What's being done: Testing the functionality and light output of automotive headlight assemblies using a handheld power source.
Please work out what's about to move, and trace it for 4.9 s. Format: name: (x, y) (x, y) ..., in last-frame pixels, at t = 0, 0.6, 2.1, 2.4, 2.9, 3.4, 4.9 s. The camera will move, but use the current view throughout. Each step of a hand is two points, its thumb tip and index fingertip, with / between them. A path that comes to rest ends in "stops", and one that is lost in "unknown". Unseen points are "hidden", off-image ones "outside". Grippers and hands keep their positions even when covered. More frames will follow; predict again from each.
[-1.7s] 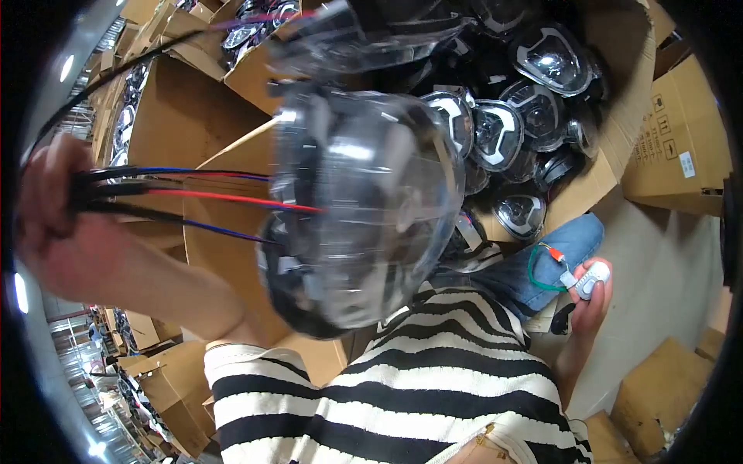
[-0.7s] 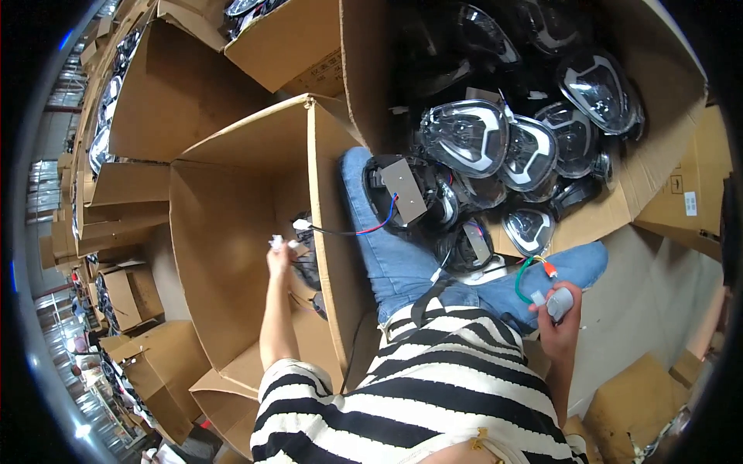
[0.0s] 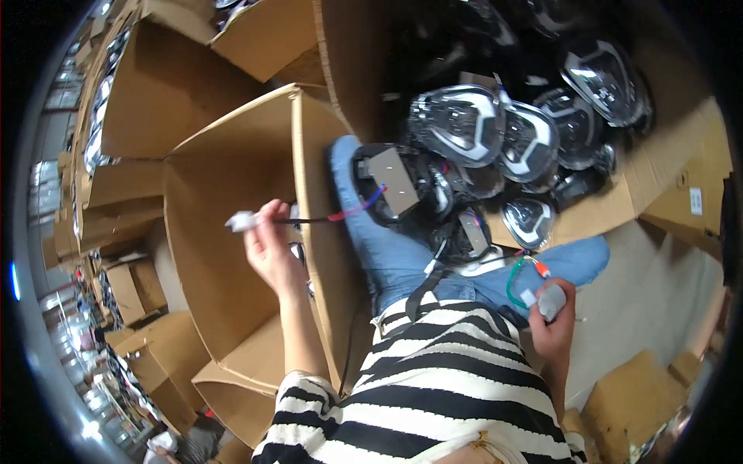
white handheld power tester: (551, 302) (572, 310) (563, 324) (559, 319) (566, 324) (551, 300) (603, 321)
headlight with metal back plate: (391, 183) (456, 242) (416, 254) (445, 256) (458, 236) (474, 241) (512, 257)
headlight with metal back plate: (464, 234) (464, 234) (470, 236) (503, 229) (521, 230) (514, 231) (532, 211)
left hand: (277, 214)/(287, 208) (507, 297)/(537, 277) (472, 225)/(468, 222) (501, 230)/(508, 226) (513, 273)/(537, 259) (517, 283)/(533, 263) (492, 191)/(518, 220)
right hand: (537, 308)/(548, 288) (549, 327)/(562, 298) (547, 324)/(563, 308) (544, 322)/(562, 302) (544, 333)/(564, 305) (529, 309)/(547, 285) (600, 327)/(599, 310)

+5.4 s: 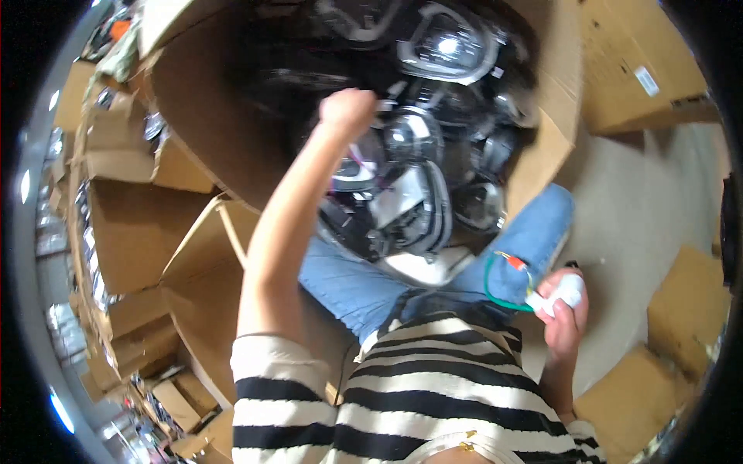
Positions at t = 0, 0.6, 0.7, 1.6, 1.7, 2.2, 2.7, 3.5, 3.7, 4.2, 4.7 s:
white handheld power tester: (565, 293) (546, 254) (531, 254) (501, 286) (495, 287) (498, 291) (499, 283) (580, 259) (568, 258) (556, 260) (541, 256)
headlight with metal back plate: (352, 229) (366, 229) (355, 242) (355, 262) (355, 264) (352, 263) (351, 265) (344, 295) (343, 303) hidden hidden
headlight with metal back plate: (412, 209) (412, 187) (401, 197) (422, 243) (417, 246) (405, 244) (401, 247) (350, 303) (391, 290) (389, 282) (338, 323)
headlight with metal back plate: hidden hidden hidden (322, 217) (323, 221) (320, 218) (320, 220) (304, 261) (340, 249) (349, 248) hidden
headlight with metal back plate: hidden hidden hidden (295, 161) (295, 161) (295, 161) (295, 161) (295, 161) (295, 161) (295, 161) (267, 251)
left hand: (372, 113)/(367, 109) (374, 108)/(377, 105) (372, 135)/(372, 128) (427, 289)/(447, 257) (428, 290)/(445, 257) (424, 287)/(439, 257) (437, 294)/(449, 264) (283, 288)/(318, 265) (266, 215)/(277, 203) (297, 173)/(300, 175) (314, 240)/(281, 220)
right hand: (556, 305)/(557, 282) (540, 264)/(536, 241) (522, 275)/(519, 243) (478, 309)/(482, 272) (475, 308)/(479, 272) (474, 310)/(483, 276) (489, 297)/(490, 273) (601, 248)/(574, 238) (591, 249)/(564, 242) (574, 250)/(549, 241) (557, 246)/(534, 235)

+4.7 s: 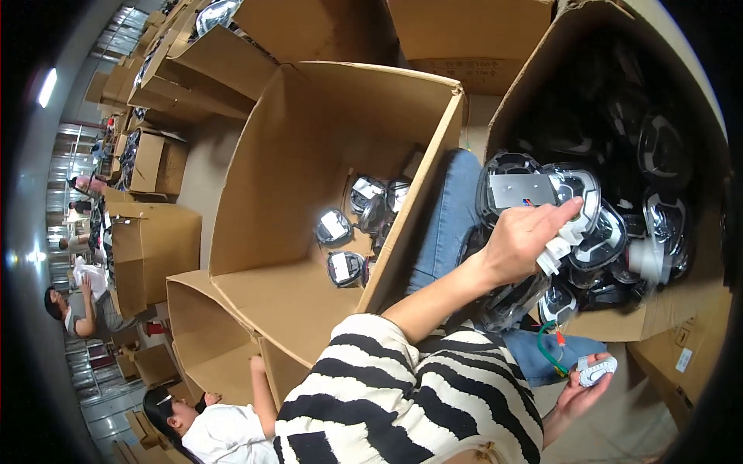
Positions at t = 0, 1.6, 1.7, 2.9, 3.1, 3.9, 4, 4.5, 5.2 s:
white handheld power tester: (597, 370) (581, 396) (582, 397) (583, 397) (579, 396) (585, 406) (587, 402) (596, 361) (596, 337)
headlight with metal back plate: hidden (413, 249) (412, 247) (442, 280) (448, 280) (371, 194) (296, 167) (375, 184) (415, 224)
headlight with metal back plate: (511, 302) (566, 322) (566, 322) (545, 312) (545, 315) (566, 250) (418, 178) (388, 163) hidden
headlight with metal back plate: hidden (501, 302) (501, 302) (517, 292) (524, 291) (343, 312) (225, 242) (353, 199) hidden
headlight with metal back plate: (517, 194) (560, 283) (560, 283) hidden hidden (457, 191) (293, 133) (362, 169) hidden
large open cardboard box: (331, 203) (331, 203) (331, 203) (331, 203) (331, 203) (331, 203) (331, 203) (331, 203) (335, 172)
left hand: (563, 237)/(575, 206) (535, 374)/(537, 368) (535, 374)/(536, 368) (553, 389)/(548, 381) (549, 387)/(544, 380) unknown
right hand: (610, 373)/(604, 355) (561, 399)/(580, 381) (562, 401)/(582, 383) (578, 400)/(587, 385) (584, 400)/(585, 385) (591, 412)/(594, 393) (592, 408)/(595, 389) (604, 361)/(604, 349) (602, 333)/(599, 328)

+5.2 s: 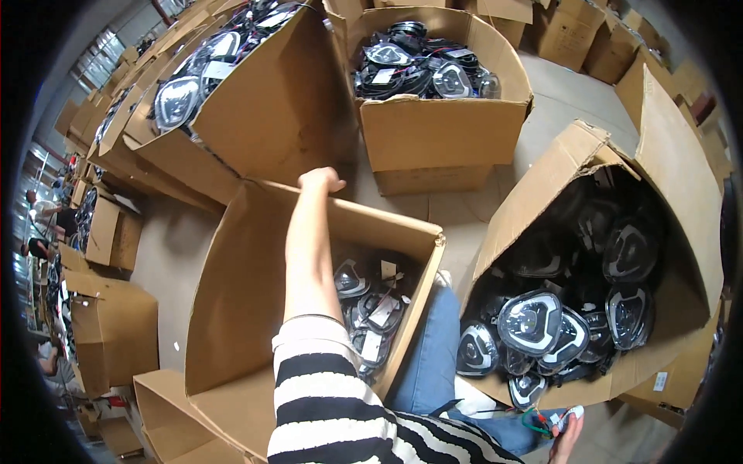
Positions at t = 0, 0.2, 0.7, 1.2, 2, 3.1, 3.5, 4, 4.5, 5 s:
white handheld power tester: (570, 418) (569, 411) (579, 387) (579, 383) (542, 437) (519, 446) (519, 447) (518, 451) (529, 457) (554, 457)
clear-lens black headlight: (476, 349) (476, 349) (476, 349) (476, 349) (476, 349) (476, 349) (461, 353) (482, 386) (501, 389) (517, 398)
large open cardboard box: (308, 307) (313, 302) (272, 320) (447, 366) stops
left hand: (343, 185)/(330, 182) (323, 186)/(311, 185) (153, 310)/(158, 319) (265, 352)/(258, 345) (473, 406)/(470, 401) (477, 349)/(471, 343) (466, 329)/(458, 324) (477, 387)/(479, 383) (516, 423)/(504, 426) (524, 429)/(512, 431)
right hand: (575, 414)/(572, 409) (571, 407)/(567, 406) (575, 381)/(575, 376) (578, 376)/(579, 367) (533, 439)/(542, 428) (511, 448)/(524, 436) (511, 449)/(523, 437) (509, 454)/(520, 441) (515, 462)/(526, 449) (537, 462)/(551, 450)

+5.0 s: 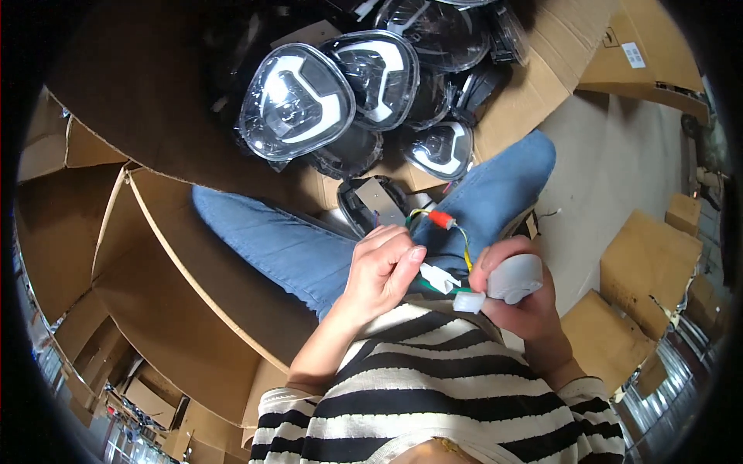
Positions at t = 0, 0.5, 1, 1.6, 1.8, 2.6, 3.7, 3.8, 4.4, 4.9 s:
white handheld power tester: (514, 278) (520, 260) (519, 256) (569, 249) (573, 246) (560, 251) (537, 257) (539, 253) (541, 262) (557, 276)
clear-lens black headlight: (374, 205) (375, 204) (388, 200) (392, 187) (426, 192) (442, 202) (433, 196) (447, 191) (441, 166) (450, 188)
clear-lens black headlight: (439, 148) (439, 148) (439, 148) (439, 148) (439, 148) (439, 148) (483, 109) (488, 123) (483, 159) (496, 161)
left hand: (420, 249)/(402, 263) (426, 252)/(431, 259) (431, 261)/(454, 232) (513, 252)/(538, 218) (522, 256)/(547, 225) (479, 150)/(485, 133) (477, 136)/(472, 134) (473, 143)/(470, 136) (467, 204)/(476, 196) (502, 254)/(529, 223)
right hand: (485, 302)/(492, 272) (493, 284)/(499, 252) (489, 291)/(493, 258) (571, 262)/(564, 227) (578, 257)/(568, 230) (538, 263)/(556, 238) (522, 267)/(538, 236) (522, 264)/(539, 234) (519, 272)/(535, 243) (531, 288)/(549, 257)

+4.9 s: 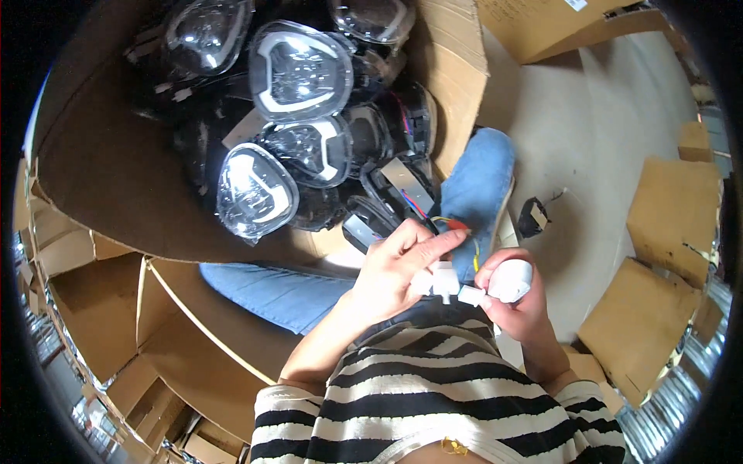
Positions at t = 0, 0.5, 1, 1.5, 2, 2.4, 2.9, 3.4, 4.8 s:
white handheld power tester: (510, 281) (547, 261) (555, 265) (576, 260) (570, 253) (548, 260) (521, 256) (513, 263) (527, 266)
clear-lens black headlight: (368, 226) (395, 217) (379, 239) (378, 234) (382, 230) (400, 225) (363, 222) (349, 233) (370, 250)
clear-lens black headlight: (402, 188) (412, 193) (405, 200) (407, 199) (419, 199) (417, 187) (405, 219) (373, 199) (378, 212)
clear-lens black headlight: (416, 119) (416, 119) (416, 119) (416, 119) (416, 119) (416, 119) (422, 129) (418, 162) (424, 168)
left hand: (441, 272)/(454, 237) (453, 282)/(470, 265) (475, 295)/(494, 271) (512, 285)/(523, 262) (401, 132)/(417, 135) (409, 104)/(405, 112) (413, 169)/(405, 169) (432, 245)/(434, 206) (435, 260)/(450, 238)
right hand: (483, 299)/(491, 263) (522, 293)/(522, 256) (534, 294)/(542, 252) (581, 270)/(575, 244) (599, 245)/(568, 235) (558, 266)/(536, 248) (505, 278)/(508, 244) (493, 283)/(500, 248) (500, 289)/(509, 254)

